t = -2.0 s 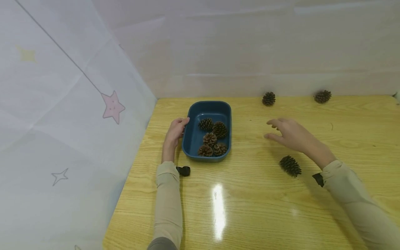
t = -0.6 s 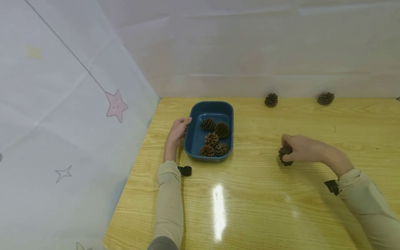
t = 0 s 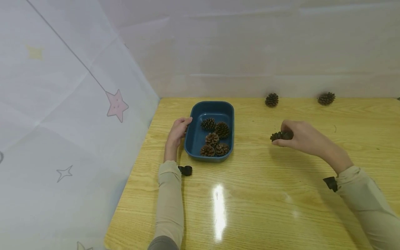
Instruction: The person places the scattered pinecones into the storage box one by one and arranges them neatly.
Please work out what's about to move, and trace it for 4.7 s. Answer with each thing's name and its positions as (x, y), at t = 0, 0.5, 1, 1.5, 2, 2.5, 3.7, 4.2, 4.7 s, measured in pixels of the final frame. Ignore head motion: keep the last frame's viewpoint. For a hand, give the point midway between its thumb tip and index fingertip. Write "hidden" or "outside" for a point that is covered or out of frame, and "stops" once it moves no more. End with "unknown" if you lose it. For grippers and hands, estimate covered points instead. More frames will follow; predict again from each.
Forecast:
dark brown pinecone: (281, 137) (280, 131) (279, 127) (276, 119) (272, 116) (269, 114) (265, 114) (260, 113) (258, 114)
right hand: (272, 140) (272, 133) (273, 129) (268, 120) (265, 118) (263, 115) (258, 114) (255, 113) (252, 114)

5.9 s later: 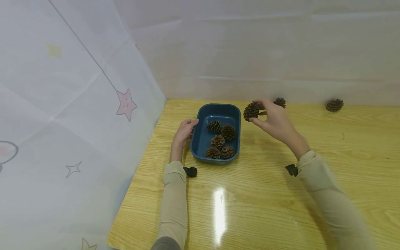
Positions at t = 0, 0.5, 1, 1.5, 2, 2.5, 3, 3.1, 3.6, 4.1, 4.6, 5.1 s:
dark brown pinecone: (252, 111) (241, 111) (236, 112) (234, 111) (234, 113) (233, 114) (233, 114) (233, 114) (233, 115) stops
right hand: (247, 111) (237, 110) (232, 112) (228, 112) (227, 113) (226, 114) (226, 115) stops

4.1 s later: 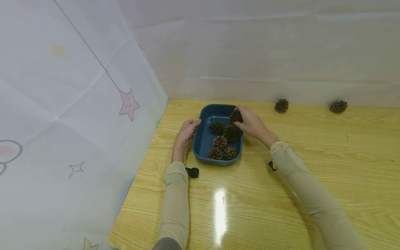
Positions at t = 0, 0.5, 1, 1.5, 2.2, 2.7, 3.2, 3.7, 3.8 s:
right hand: (228, 118) (228, 119) (228, 118) (227, 120) (227, 120) (232, 114) (253, 106) (277, 101) (283, 100)

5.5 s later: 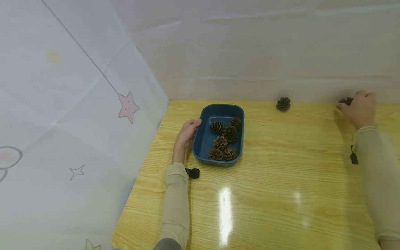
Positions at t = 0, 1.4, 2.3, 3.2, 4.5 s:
dark brown pinecone: (347, 102) (343, 105) (347, 102) (329, 92) (304, 92)
right hand: (345, 98) (341, 105) (344, 100) (324, 91) (298, 90)

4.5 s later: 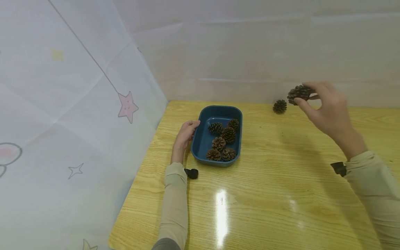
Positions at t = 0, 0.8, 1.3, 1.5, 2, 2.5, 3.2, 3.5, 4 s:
dark brown pinecone: (300, 94) (283, 99) (275, 102) (273, 102) (265, 104) (256, 108) (250, 111) (248, 111) (244, 113)
right hand: (294, 92) (277, 98) (270, 101) (266, 101) (258, 103) (250, 106) (244, 110) (241, 112) (237, 113)

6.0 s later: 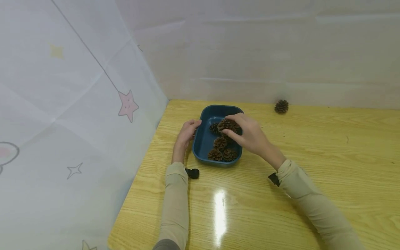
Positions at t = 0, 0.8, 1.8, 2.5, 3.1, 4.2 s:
dark brown pinecone: (228, 126) (222, 131) (216, 136) (212, 140) (208, 144) (203, 149)
right hand: (219, 126) (213, 131) (208, 136) (203, 140) (200, 144) (195, 150)

